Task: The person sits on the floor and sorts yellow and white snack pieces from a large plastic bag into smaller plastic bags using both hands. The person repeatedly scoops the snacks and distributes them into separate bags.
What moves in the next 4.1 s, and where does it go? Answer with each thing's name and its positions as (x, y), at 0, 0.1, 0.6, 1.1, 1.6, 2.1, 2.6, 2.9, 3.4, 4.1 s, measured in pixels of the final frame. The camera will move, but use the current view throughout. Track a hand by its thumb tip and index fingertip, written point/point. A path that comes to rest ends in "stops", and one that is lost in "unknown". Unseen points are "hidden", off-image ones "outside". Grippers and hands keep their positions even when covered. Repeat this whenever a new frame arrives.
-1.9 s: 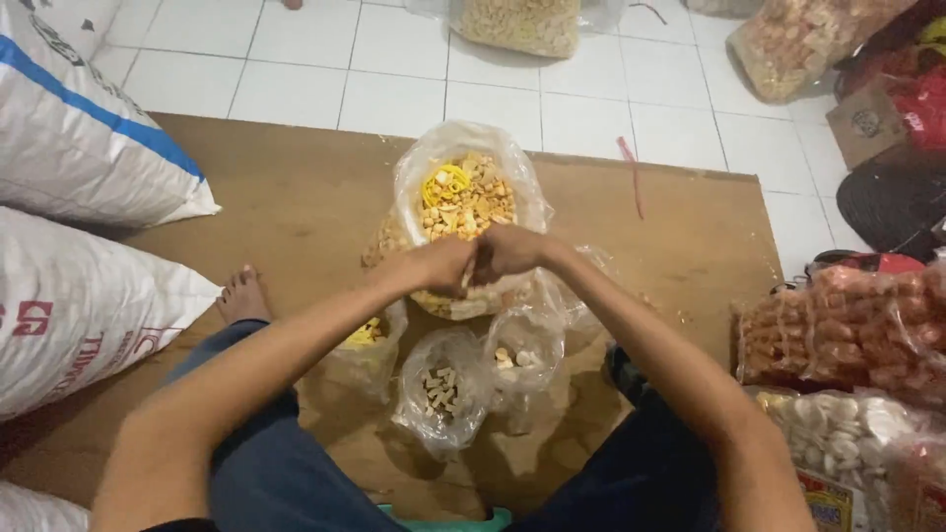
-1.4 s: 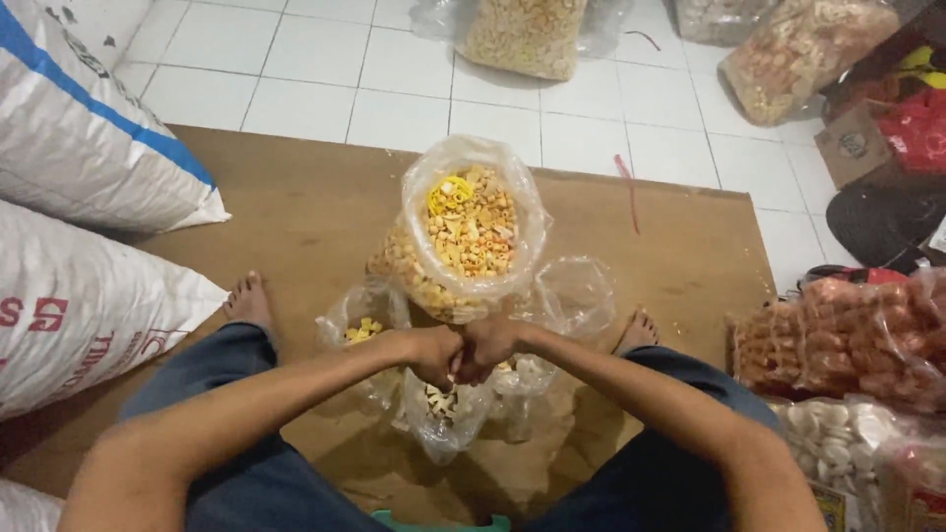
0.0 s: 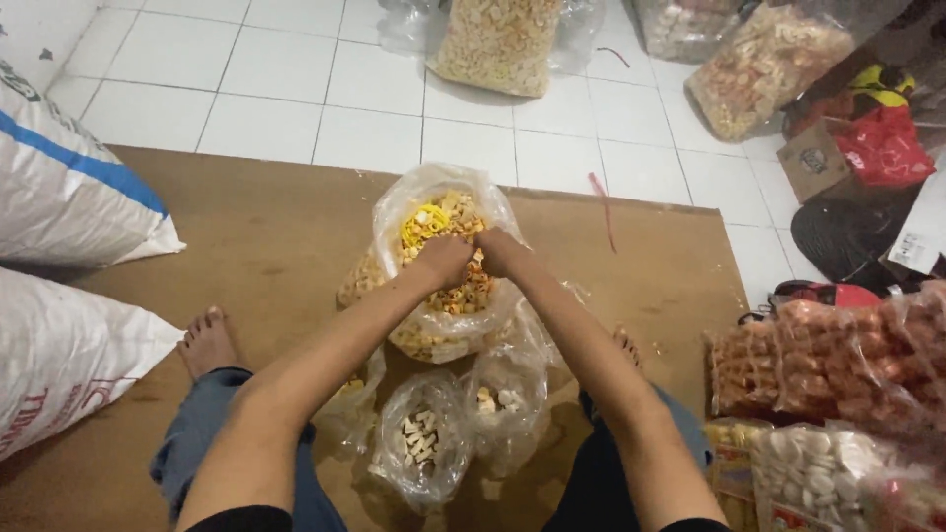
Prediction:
handful of white snack pieces: hidden hidden hidden hidden (468, 266) (449, 302) (430, 374) (430, 394) hidden hidden
left hand: (463, 270)/(462, 265) (464, 272)/(461, 265) (461, 274)/(461, 266) (464, 291)/(465, 276) (466, 291)/(460, 278) (442, 326)/(435, 307) (426, 395)/(422, 375) (426, 409)/(417, 398) (424, 408)/(420, 396) (443, 382)/(438, 375)
right hand: (478, 265)/(469, 251) (480, 273)/(474, 255) (481, 262)/(479, 254) (478, 265)/(479, 258) (471, 267)/(473, 258) (460, 322)/(449, 306) (444, 399)/(439, 386) (439, 421)/(440, 411) (442, 412)/(447, 408) (476, 367)/(472, 353)

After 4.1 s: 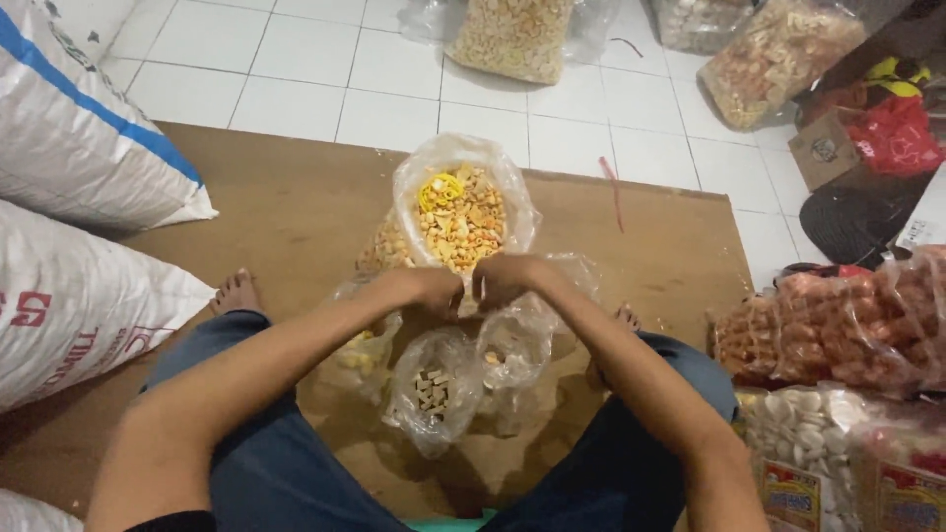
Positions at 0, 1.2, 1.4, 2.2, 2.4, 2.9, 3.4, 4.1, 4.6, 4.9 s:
handful of yellow snack pieces: hidden hidden hidden hidden (479, 230) (384, 261) (360, 287) (350, 294) hidden hidden
left hand: (450, 327)/(446, 322) (464, 272)/(471, 258) (465, 271)/(473, 259) (470, 273)/(478, 267) (468, 267)/(476, 260) (383, 271)/(384, 262) (357, 297)/(356, 288) (346, 309)/(351, 292) (377, 277)/(373, 268) (444, 250)/(442, 241)
right hand: (481, 315)/(478, 305) (476, 293)/(482, 264) (476, 293)/(482, 260) (470, 275)/(484, 261) (474, 255)/(481, 253) (391, 262)/(391, 255) (371, 293)/(363, 283) (363, 300)/(358, 294) (418, 226)/(414, 217) (478, 252)/(479, 240)

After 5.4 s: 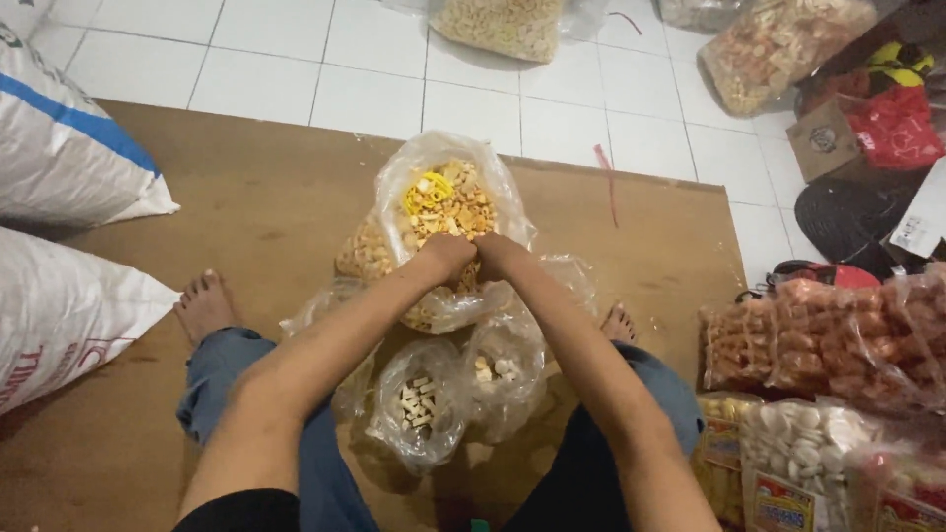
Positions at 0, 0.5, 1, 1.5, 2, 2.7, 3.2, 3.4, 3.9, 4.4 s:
handful of white snack pieces: hidden hidden hidden hidden hidden (467, 253) (454, 281) (439, 333) (427, 375) (427, 382)
left hand: (454, 270)/(456, 262) (460, 282)/(463, 271) (465, 278)/(467, 264) (459, 270)/(461, 261) (465, 273)/(466, 258) (463, 259)/(466, 253) (444, 302)/(452, 290) (432, 350)/(438, 342) (417, 391)/(426, 374) (417, 405)/(425, 394)
right hand: (479, 282)/(474, 262) (475, 269)/(472, 255) (476, 270)/(472, 245) (470, 272)/(472, 260) (476, 279)/(479, 245) (472, 267)/(473, 257) (455, 307)/(454, 284) (450, 358)/(443, 343) (443, 379)/(440, 377) (456, 320)/(451, 323)

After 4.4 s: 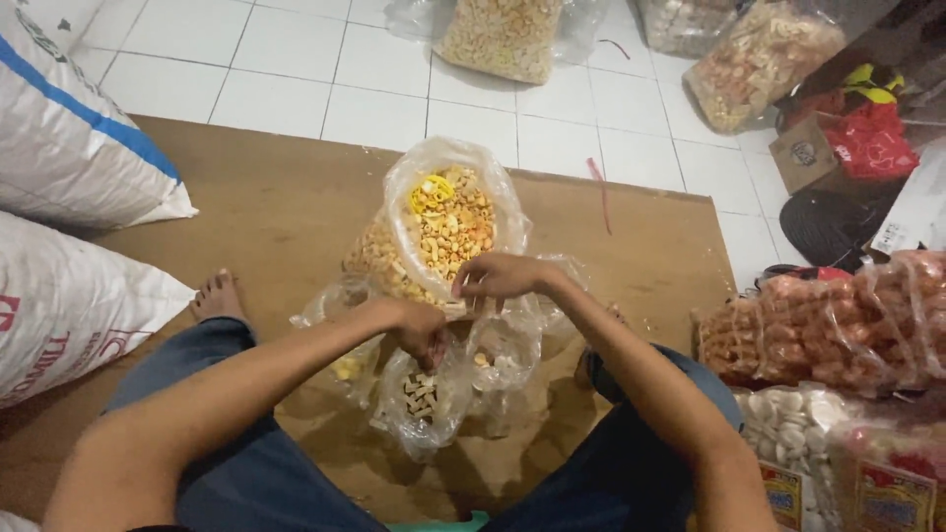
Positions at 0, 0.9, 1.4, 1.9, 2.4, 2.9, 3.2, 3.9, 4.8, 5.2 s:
handful of yellow snack pieces: hidden hidden hidden hidden hidden hidden hidden (445, 222) (348, 280) (341, 301)
left hand: (426, 375)/(433, 366) (455, 285)/(450, 263) (461, 287)/(459, 252) (456, 285)/(457, 255) (448, 225)/(456, 199) (432, 229)/(445, 217) (434, 237)/(439, 228) (440, 232)/(441, 225) (340, 299)/(341, 286) (331, 317)/(336, 307)
right hand: (462, 292)/(457, 296) (448, 268)/(452, 244) (448, 282)/(462, 235) (452, 290)/(466, 236) (461, 246)/(461, 209) (481, 241)/(476, 226) (461, 247)/(458, 229) (441, 222)/(437, 213) (346, 290)/(347, 274) (336, 310)/(341, 298)

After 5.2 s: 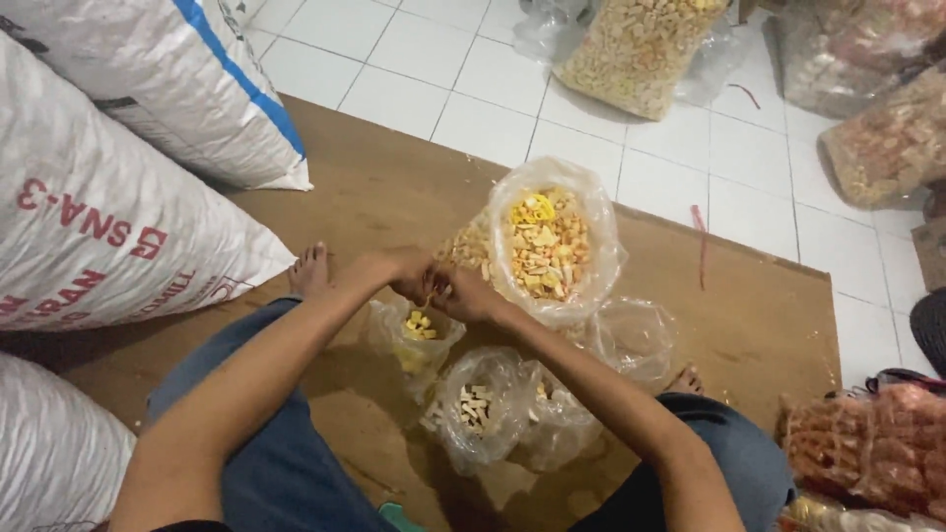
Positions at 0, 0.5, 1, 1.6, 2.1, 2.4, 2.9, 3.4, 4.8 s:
handful of yellow snack pieces: hidden hidden hidden hidden hidden (550, 239) (497, 238) (437, 275) hidden
left hand: (418, 306)/(423, 298) (426, 307)/(428, 303) (461, 269)/(458, 269) (532, 279)/(529, 268) (531, 281)/(530, 270) (530, 277)/(531, 266) (484, 254)/(487, 236) (420, 293)/(427, 274) (518, 249)/(518, 246)
right hand: (426, 301)/(431, 290) (432, 303)/(437, 297) (465, 273)/(465, 265) (554, 282)/(553, 270) (551, 285)/(548, 279) (546, 270)/(549, 260) (497, 247)/(506, 228) (443, 282)/(439, 266) (539, 240)/(539, 227)

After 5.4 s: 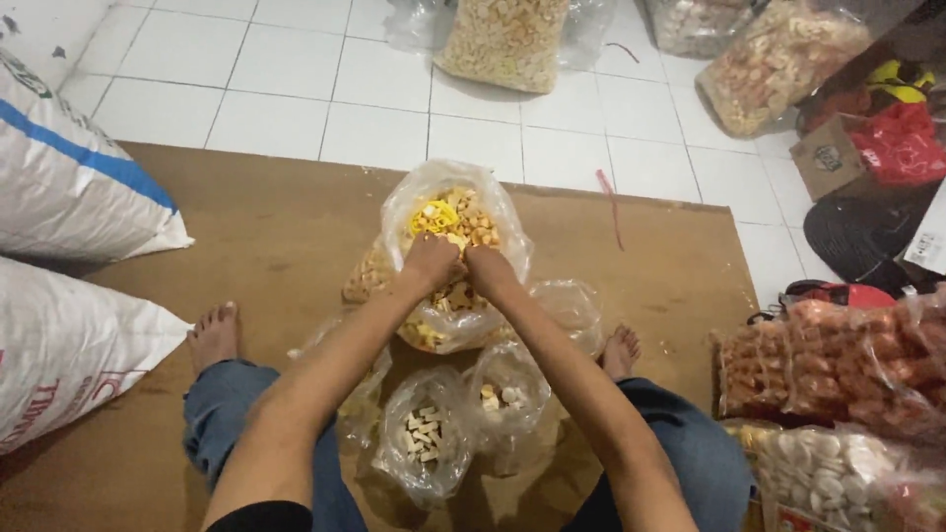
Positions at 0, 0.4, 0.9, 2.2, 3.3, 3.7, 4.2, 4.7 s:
handful of white snack pieces: hidden hidden (394, 253) (427, 406) hidden hidden hidden hidden
left hand: (450, 270)/(448, 260) (447, 259)/(444, 255) (398, 263)/(388, 251) (424, 414)/(412, 404) (457, 276)/(452, 267) (457, 270)/(455, 267) (462, 269)/(460, 268) (452, 276)/(455, 268)
right hand: (469, 276)/(470, 263) (462, 274)/(463, 259) (401, 260)/(399, 248) (431, 418)/(440, 413) (470, 280)/(469, 266) (469, 272)/(465, 261) (469, 275)/(470, 266) (466, 281)/(467, 275)

